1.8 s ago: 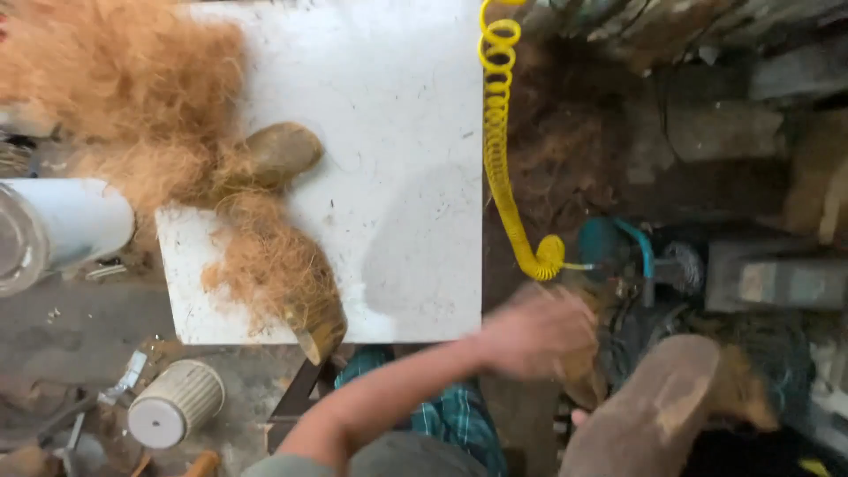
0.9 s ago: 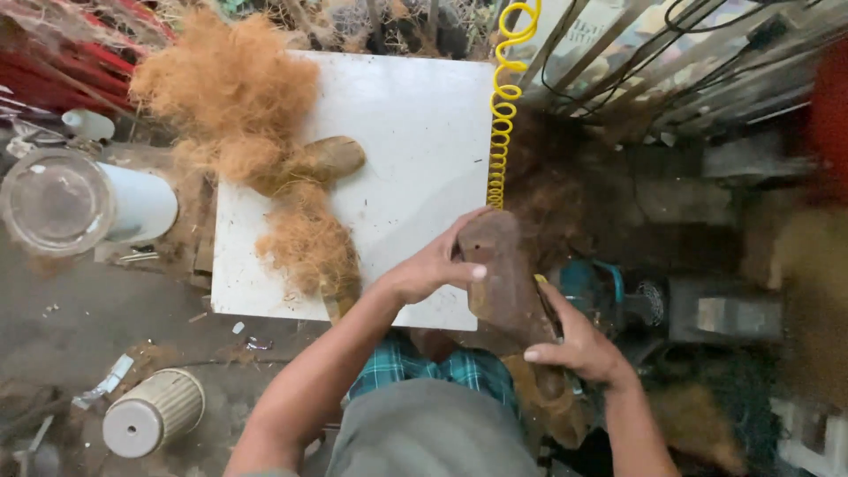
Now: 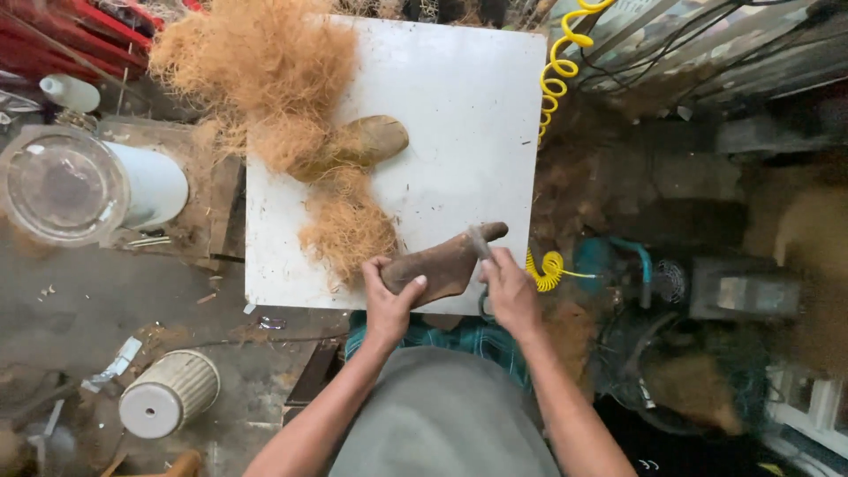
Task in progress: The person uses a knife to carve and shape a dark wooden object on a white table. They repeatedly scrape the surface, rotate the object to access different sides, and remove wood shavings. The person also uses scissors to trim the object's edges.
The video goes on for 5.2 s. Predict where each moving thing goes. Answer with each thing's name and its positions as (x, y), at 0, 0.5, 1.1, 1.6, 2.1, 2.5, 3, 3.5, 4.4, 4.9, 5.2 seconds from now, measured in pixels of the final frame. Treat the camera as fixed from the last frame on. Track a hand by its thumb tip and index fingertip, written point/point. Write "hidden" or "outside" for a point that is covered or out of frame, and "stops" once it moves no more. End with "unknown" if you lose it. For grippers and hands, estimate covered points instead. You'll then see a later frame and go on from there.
dark wooden split-toe shoe last: (444, 265) (446, 260) (468, 261) (461, 267) (489, 262) (493, 235) (490, 249) (522, 269) (648, 204) (564, 223) (522, 221)
teal-handled scissors: (485, 262) (501, 244) (478, 280) (541, 258) (583, 259) (562, 301) (551, 315) (547, 305) (637, 278) (587, 280) (552, 325)
left hand: (425, 276)/(390, 257) (445, 290)/(409, 268) (451, 316)/(444, 278) (430, 320)/(435, 270) (463, 303)/(444, 258) (462, 254)/(467, 258) (459, 267)/(472, 276) (539, 250)/(494, 215) (676, 227)/(620, 164) (578, 267)/(555, 219) (519, 283)/(503, 219)
right hand: (487, 261)/(484, 264) (493, 251)/(499, 257) (490, 269)/(498, 273) (536, 246)/(538, 251) (593, 221)/(572, 218) (561, 272)/(563, 253) (542, 271)/(540, 266) (531, 273)/(524, 279) (641, 234)/(637, 245) (611, 230)/(592, 240) (572, 295)/(539, 293)

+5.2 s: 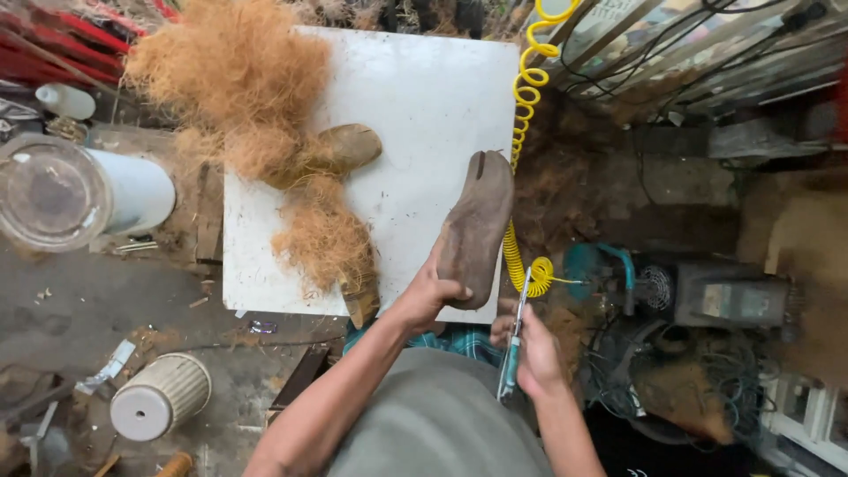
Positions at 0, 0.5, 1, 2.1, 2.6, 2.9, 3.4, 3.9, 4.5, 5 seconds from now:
dark wooden split-toe shoe last: (477, 229) (493, 226) (496, 239) (497, 301) (489, 286) (435, 260) (433, 258) (467, 280) (431, 300) (427, 304)
teal-handled scissors: (515, 331) (518, 237) hidden (602, 304) (593, 282) (540, 291) (460, 282) (498, 308) (445, 303) (462, 269)
left hand: (471, 291)/(461, 227) (476, 318)/(450, 228) (473, 326)/(455, 236) (441, 317)/(482, 323) (436, 328)/(422, 248) (424, 303)/(403, 247) (432, 300)/(403, 251) (450, 269)/(445, 276) (438, 315)/(421, 292) (427, 313)/(425, 291)
right hand: (534, 302)/(504, 300) (516, 244)/(519, 221) (536, 245)/(540, 224) (613, 285)/(561, 250) (580, 284)/(563, 250) (553, 248)/(534, 241) (460, 275)/(457, 271) (479, 272)/(485, 253) (448, 306)/(454, 303) (455, 265)/(464, 271)

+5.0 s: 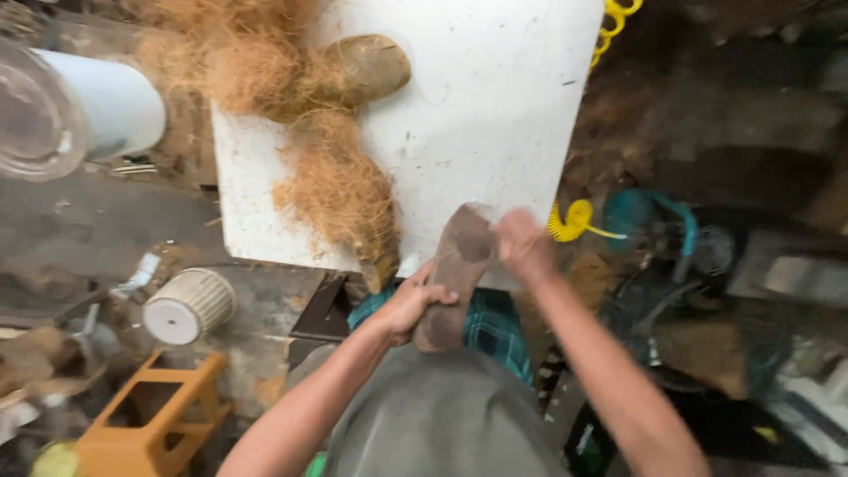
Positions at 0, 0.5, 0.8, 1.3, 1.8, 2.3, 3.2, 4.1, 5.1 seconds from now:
dark wooden split-toe shoe last: (456, 274) (454, 266) (450, 276) (513, 268) (533, 263) (536, 302) (467, 197) (493, 260) (500, 258)
teal-handled scissors: (501, 232) (488, 227) (502, 226) (617, 221) (731, 270) (696, 254) (602, 314) (576, 263) (562, 223)
left hand: (456, 290)/(455, 255) (451, 290)/(449, 253) (446, 307)/(452, 264) (483, 323)/(510, 246) (474, 326)/(504, 231) (482, 369)/(529, 267) (498, 280)/(488, 203) (464, 274)/(455, 231) (471, 267)/(455, 241)
right hand: (492, 226)/(503, 234) (490, 228)/(497, 236) (500, 237)/(509, 245) (623, 236)/(620, 246) (736, 199)/(737, 190) (655, 218)/(643, 197) (616, 257)/(594, 258) (600, 216)/(573, 214) (554, 232)/(551, 229)

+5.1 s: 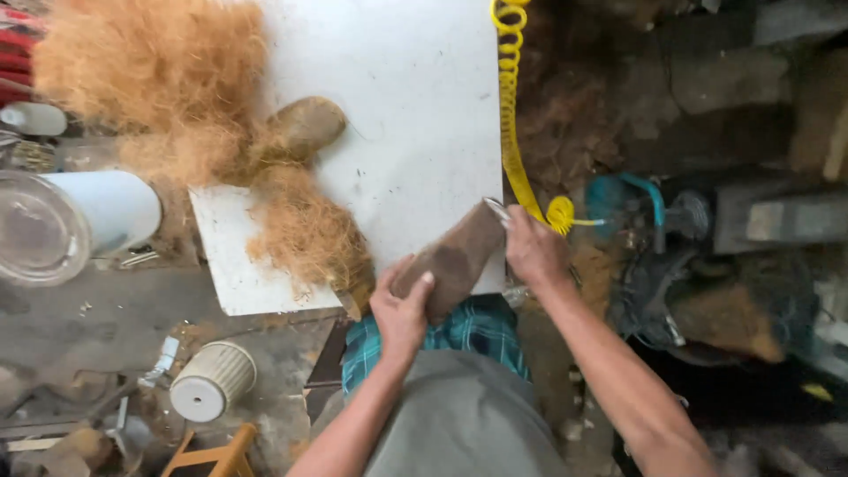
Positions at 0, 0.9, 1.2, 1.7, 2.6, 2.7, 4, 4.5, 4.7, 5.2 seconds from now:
teal-handled scissors: (505, 219) (473, 254) (501, 232) (478, 258) (520, 204) (517, 212) (574, 232) (514, 201) (546, 221) (532, 198)
right hand: (500, 228)/(497, 226) (490, 239)/(486, 231) (501, 231)/(497, 217) (502, 250)/(496, 232) (525, 225)/(519, 213) (528, 224)/(523, 207) (569, 207)/(568, 214) (524, 217)/(522, 200) (545, 210)/(546, 211) (515, 190)/(521, 198)

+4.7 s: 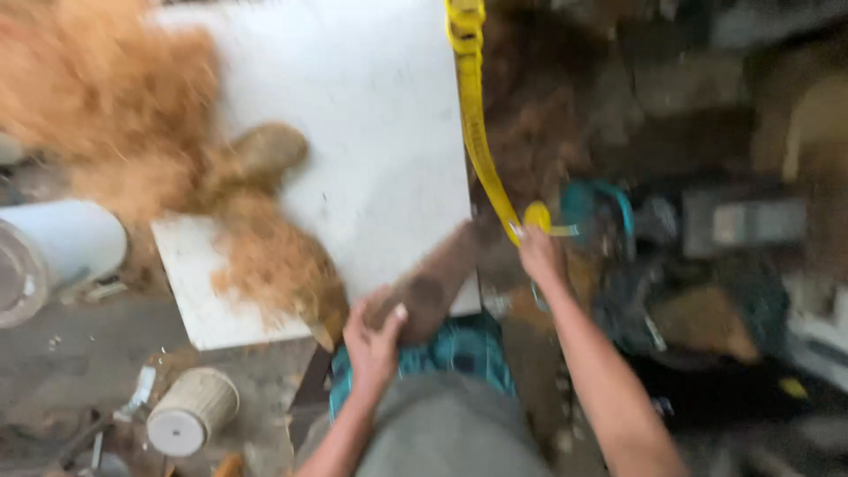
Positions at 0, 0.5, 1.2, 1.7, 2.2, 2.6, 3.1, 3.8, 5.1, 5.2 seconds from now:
dark wooden split-toe shoe last: (428, 282) (439, 284) (437, 285) (431, 279) (427, 271) (422, 276) (437, 273) (435, 287) (401, 252) (417, 257)
teal-handled scissors: (526, 245) (508, 224) (595, 274) (503, 334) (446, 289) (495, 261) (455, 298) (503, 270) (470, 221) (432, 272)
left hand: (411, 308)/(395, 287) (410, 307)/(392, 282) (415, 322)/(397, 290) (419, 323)/(401, 294) (408, 322)/(394, 303) (399, 331)/(386, 313) (404, 332)/(396, 315) (413, 341)/(393, 285) (350, 271)/(358, 263) (355, 263)/(362, 259)
right hand: (524, 235)/(525, 235) (490, 217)/(497, 224) (579, 248)/(587, 249) (508, 344)/(508, 332) (457, 298)/(451, 273) (497, 279)/(490, 255) (476, 289)/(475, 274) (511, 258)/(508, 263) (482, 241)/(472, 216) (454, 261)/(440, 238)

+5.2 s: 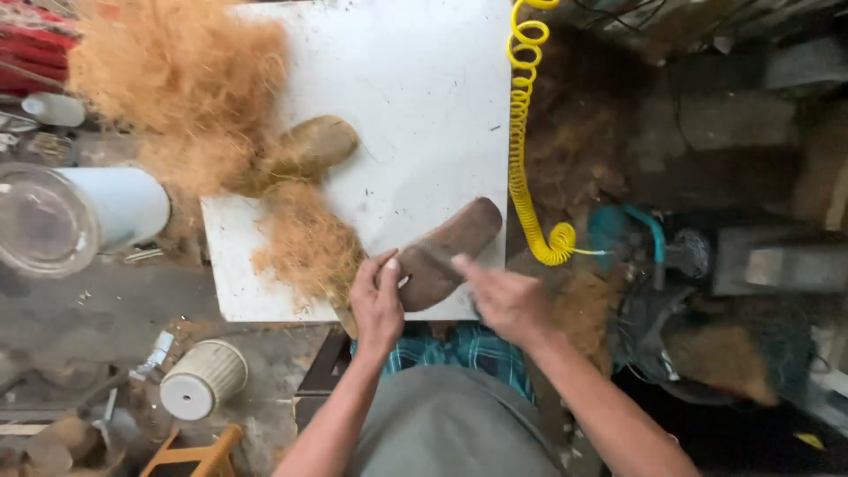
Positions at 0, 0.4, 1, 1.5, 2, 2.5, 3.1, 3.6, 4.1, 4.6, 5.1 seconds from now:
dark wooden split-toe shoe last: (444, 254) (432, 245) (428, 232) (431, 245) (473, 236) (467, 234) (507, 244) (502, 286) (459, 274) (449, 264) (426, 277)
teal-handled scissors: (457, 270) (479, 225) (450, 259) (540, 228) (520, 246) (514, 232) (547, 232) (515, 225) (490, 259) (499, 283) (534, 283)
left hand: (384, 254)/(389, 250) (377, 256)/(382, 245) (367, 259)/(371, 247) (378, 256)/(383, 240) (477, 296)/(486, 260) (470, 281)/(478, 270) (491, 273)/(505, 215) (512, 341)/(523, 244) (494, 291)/(467, 221) (458, 306)/(444, 222) (444, 303)/(434, 225)
right hand: (480, 261)/(469, 237) (501, 254)/(487, 232) (471, 250)/(458, 231) (530, 227)/(528, 215) (520, 229)/(509, 208) (503, 221)/(495, 202) (540, 233)/(510, 213) (533, 222)/(508, 215) (498, 273)/(498, 256) (531, 272)/(545, 275) (509, 285)/(524, 284)

